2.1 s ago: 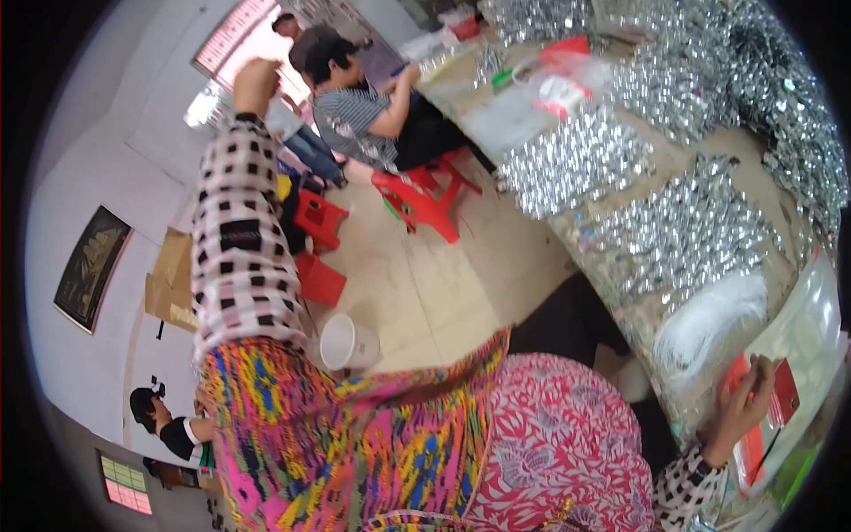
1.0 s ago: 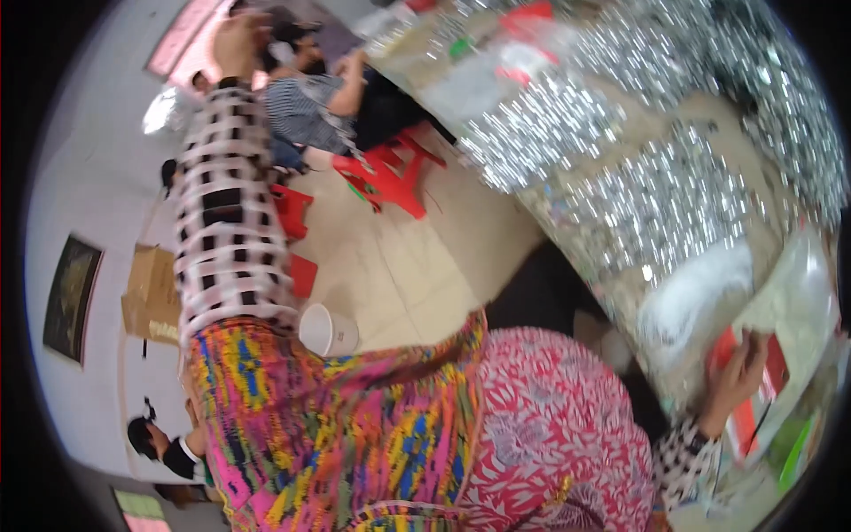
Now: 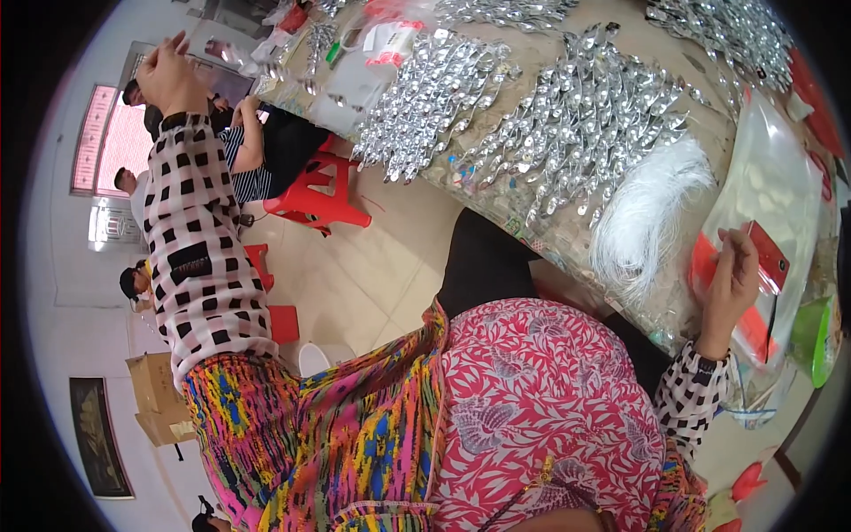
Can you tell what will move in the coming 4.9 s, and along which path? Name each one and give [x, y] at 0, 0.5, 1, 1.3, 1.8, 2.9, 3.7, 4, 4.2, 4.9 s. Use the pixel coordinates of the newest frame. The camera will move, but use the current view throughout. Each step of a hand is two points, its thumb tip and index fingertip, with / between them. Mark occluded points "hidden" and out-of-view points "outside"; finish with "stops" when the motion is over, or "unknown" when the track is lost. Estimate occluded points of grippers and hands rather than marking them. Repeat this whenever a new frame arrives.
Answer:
twisted silver spiral ornament: [295, 82] [358, 49] [490, 17] [495, 19] hidden hidden hidden hidden hidden hidden
left hand: [165, 42]/[174, 40] outside [448, 6]/[444, 8] outside [378, 92]/[361, 77] [495, 110]/[495, 98] [530, 103]/[522, 102] [528, 101]/[517, 92] [532, 100]/[520, 91] [570, 108]/[520, 78]
right hand: [730, 244]/[732, 230] [728, 244]/[731, 229] [725, 245]/[726, 233] [723, 244]/[724, 232] [732, 242]/[736, 227] [695, 318]/[699, 307] [684, 321]/[687, 311] [684, 321]/[685, 311] [683, 320]/[684, 311] [736, 217]/[741, 195]

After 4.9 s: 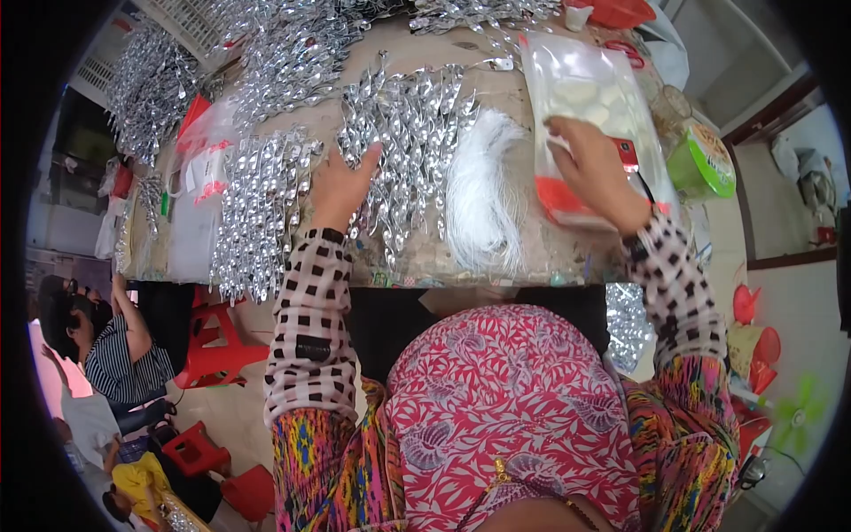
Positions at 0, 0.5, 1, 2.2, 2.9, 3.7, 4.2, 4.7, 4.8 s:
twisted silver spiral ornament: [495, 63] [468, 72] [461, 49] [342, 139] [358, 165] [360, 166] [362, 163] [396, 198] [419, 230]
left hand: [376, 152]/[327, 151] [406, 166]/[346, 151] unknown
right hand: [557, 144]/[551, 125] [495, 70]/[487, 68] [532, 53]/[530, 52] [373, 69]/[383, 70] [348, 103]/[354, 92] [357, 78]/[349, 76] [372, 62]/[369, 56] [444, 140]/[439, 145] [477, 182]/[468, 183]

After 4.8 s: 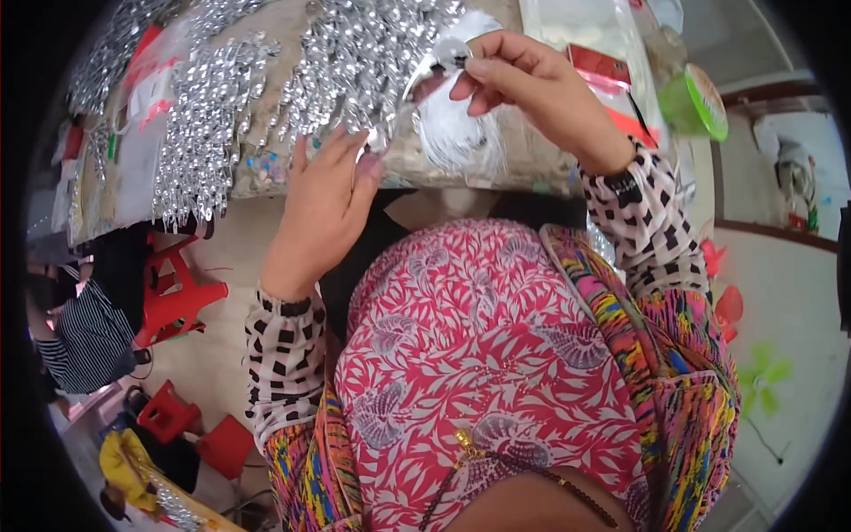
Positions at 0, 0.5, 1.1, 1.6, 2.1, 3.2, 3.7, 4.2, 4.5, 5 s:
twisted silver spiral ornament: [395, 117] [441, 199] [394, 179] [420, 149] [430, 138] [433, 131] [451, 145] [454, 159] [453, 145] [450, 145]
thin white string: hidden hidden hidden hidden [468, 159] [470, 151] [473, 136] [476, 140] [474, 133] [473, 134]
left hand: [374, 172]/[366, 144] [433, 218]/[429, 202] [400, 199]/[403, 194] [437, 172]/[435, 172] [452, 159]/[447, 153] [452, 145]/[449, 150] [444, 144]/[460, 158] [450, 155]/[463, 166] [440, 155]/[451, 143] [441, 160]/[450, 144]
right hand: [476, 62]/[461, 68] [477, 181]/[469, 183] [498, 152]/[492, 142] [489, 150]/[488, 142] [482, 150]/[482, 145] [480, 156]/[481, 150] [484, 140]/[479, 133] [488, 147]/[480, 139] [488, 155]/[480, 146] [487, 155]/[480, 149]

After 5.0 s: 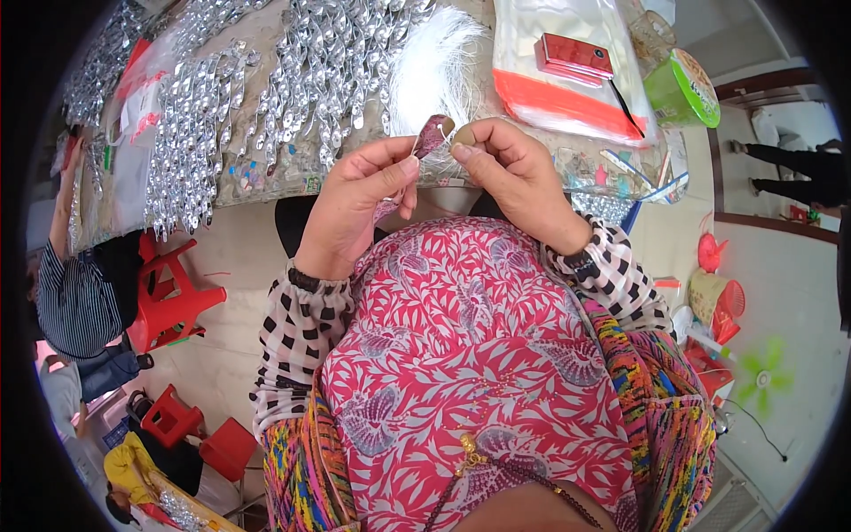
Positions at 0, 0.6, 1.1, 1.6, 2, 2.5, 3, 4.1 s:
twisted silver spiral ornament: [422, 146] [426, 163] [424, 162] [444, 155] [494, 146] [490, 164] [498, 162] [491, 160]
thin white string: [444, 133] [451, 145] [461, 140] [482, 133] [535, 128] [539, 148] stops
left hand: [410, 162]/[423, 144] [432, 182]/[437, 146] [432, 182]/[445, 144] [446, 173]/[467, 135] [493, 159]/[519, 130] [484, 176]/[505, 153] [490, 173]/[512, 149] [474, 174]/[500, 149]
right hand: [458, 155]/[453, 148] [460, 152]/[470, 125] [472, 143]/[465, 114] [496, 132]/[499, 124] [558, 124]/[558, 120] [567, 140]/[568, 137] [585, 146]/[587, 141] [582, 148]/[585, 146]

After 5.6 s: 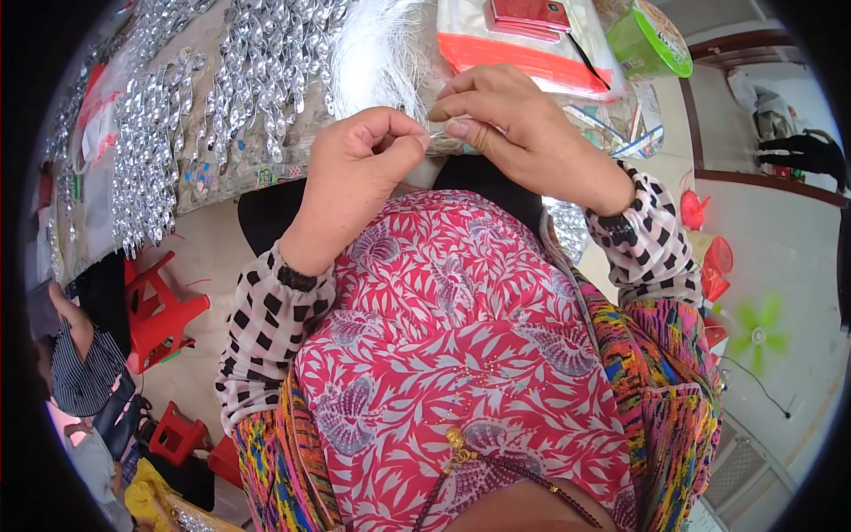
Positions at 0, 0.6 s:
right hand: [460, 128]/[447, 111] [457, 153]/[452, 145]

